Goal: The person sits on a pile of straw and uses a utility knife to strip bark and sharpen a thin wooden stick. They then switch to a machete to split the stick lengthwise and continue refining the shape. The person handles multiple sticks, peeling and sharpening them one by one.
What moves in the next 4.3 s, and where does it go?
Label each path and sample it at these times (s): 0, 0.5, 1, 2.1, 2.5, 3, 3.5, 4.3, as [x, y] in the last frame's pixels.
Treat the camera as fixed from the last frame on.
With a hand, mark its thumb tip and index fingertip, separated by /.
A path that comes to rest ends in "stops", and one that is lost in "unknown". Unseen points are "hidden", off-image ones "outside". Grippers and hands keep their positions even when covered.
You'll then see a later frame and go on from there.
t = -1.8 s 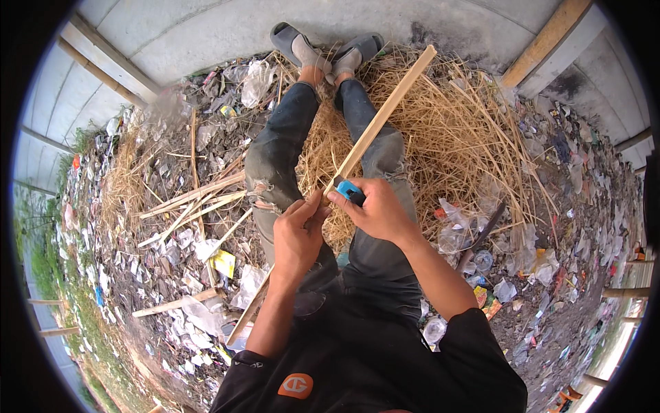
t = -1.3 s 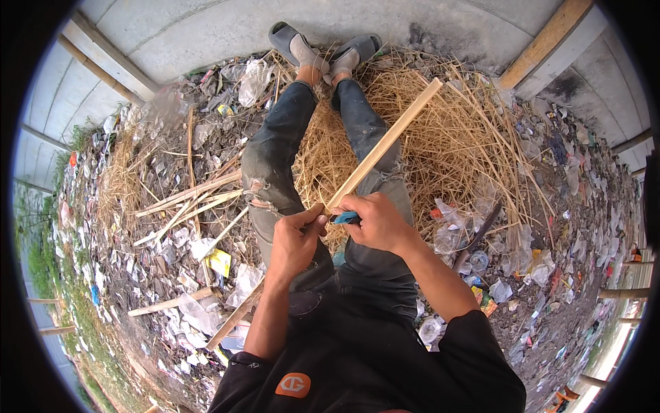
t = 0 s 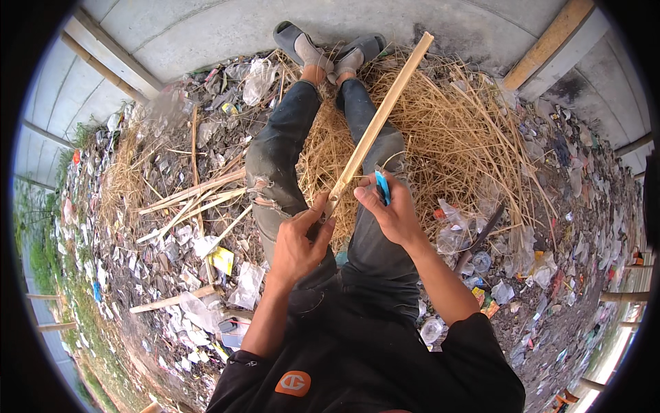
flat pale bamboo stick: [346, 176] [344, 173] [344, 171] [342, 180] [328, 182] [320, 179] [337, 180] [327, 170]
blue utility knife: [383, 189] [366, 202] [347, 214] [345, 212] [333, 208] [323, 201] [342, 203] [339, 195]
left hand: [331, 223]/[323, 195] [334, 210]/[328, 190] [330, 213]/[326, 184] [344, 214]/[327, 198] [331, 211]/[317, 197] [323, 204]/[316, 203] [340, 205]/[323, 216] [326, 193]/[316, 207]
right hand: [363, 187]/[365, 192] [347, 204]/[352, 209] [342, 221]/[347, 224] [347, 222]/[356, 224] [342, 218]/[347, 220] [333, 209]/[339, 204] [344, 216]/[352, 205] [332, 203]/[340, 204]

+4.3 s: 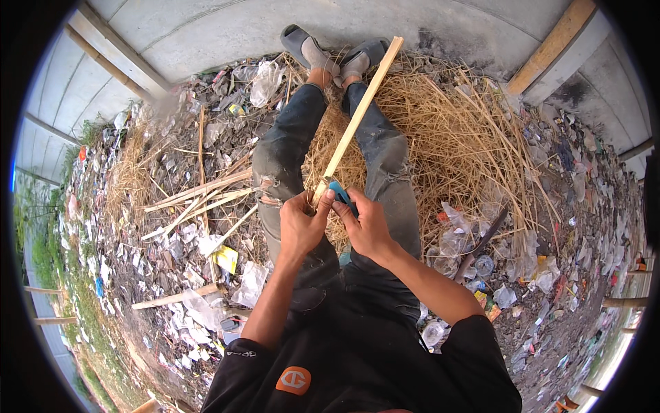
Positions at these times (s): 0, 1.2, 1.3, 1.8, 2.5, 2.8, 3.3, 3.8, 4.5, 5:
flat pale bamboo stick: [331, 170] [328, 218] [315, 197] [330, 183] [335, 191] [330, 216] [279, 177] [315, 169] [325, 160] [322, 164]
blue utility knife: [342, 195] [476, 118] [457, 120] [344, 207] [342, 216] [401, 146] [389, 154] [349, 189] [349, 191] [359, 173]
left hand: [330, 193]/[320, 207] [310, 247]/[305, 235] [307, 231]/[299, 219] [322, 208]/[318, 199] [323, 217]/[325, 203] [323, 239]/[320, 227] [296, 203]/[289, 212] [322, 199]/[310, 213] [333, 188]/[328, 194] [318, 192]/[311, 206]
right hand: [335, 202]/[343, 204] [465, 114]/[466, 140] [451, 120]/[455, 146] [336, 211]/[354, 219] [334, 222]/[352, 228] [396, 144]/[405, 172] [377, 158]/[398, 167] [345, 190]/[367, 192] [341, 197]/[362, 197] [348, 178]/[371, 186]

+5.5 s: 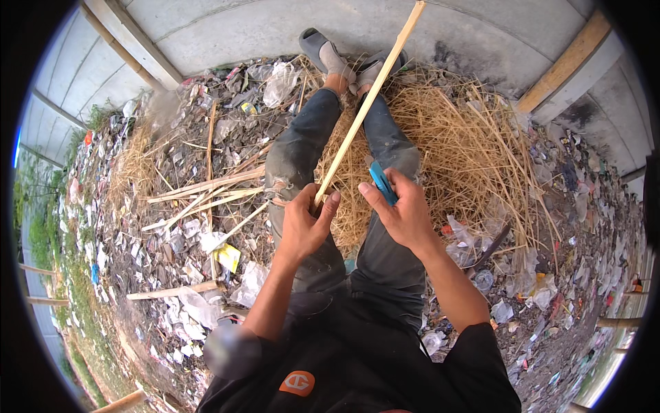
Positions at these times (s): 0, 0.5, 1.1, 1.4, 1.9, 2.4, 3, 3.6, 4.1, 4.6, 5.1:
flat pale bamboo stick: [333, 169] [359, 185] [346, 191] [336, 198] [332, 211] [331, 213] [331, 211] [326, 200] [332, 204] stops
blue utility knife: [382, 183] [400, 161] [392, 167] [359, 195] [406, 150] [450, 139] [415, 147] [398, 125] [391, 129] [344, 189] [345, 184]
left hand: [336, 195]/[328, 199] [338, 217]/[337, 192] [327, 222]/[322, 207] [324, 223]/[318, 213] [310, 245]/[305, 234] [304, 247]/[301, 232] [304, 247]/[301, 232] [308, 231]/[303, 220] [316, 228]/[315, 237] [317, 221]/[314, 236] [322, 218]/[324, 229]
right hand: [366, 187]/[379, 195] [375, 166]/[376, 173] [382, 171]/[400, 188] [354, 199]/[376, 206] [399, 151]/[406, 175] [446, 142]/[437, 152] [408, 150]/[416, 162] [395, 127]/[403, 144] [386, 135]/[397, 152] [350, 181]/[365, 187] [346, 188]/[352, 204]

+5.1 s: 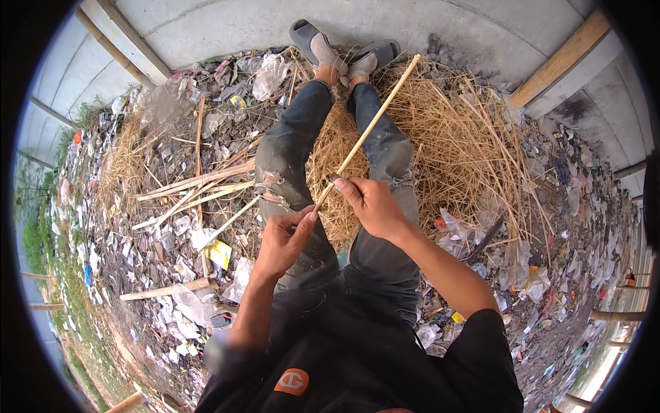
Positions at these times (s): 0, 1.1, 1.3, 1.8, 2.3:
blue utility knife: [336, 180] [359, 146] [335, 175] [344, 197] [346, 201]
right hand: [338, 184]/[344, 201] [354, 159]/[361, 170] [339, 179]/[347, 192] [341, 179]/[346, 204] [345, 189]/[344, 205]

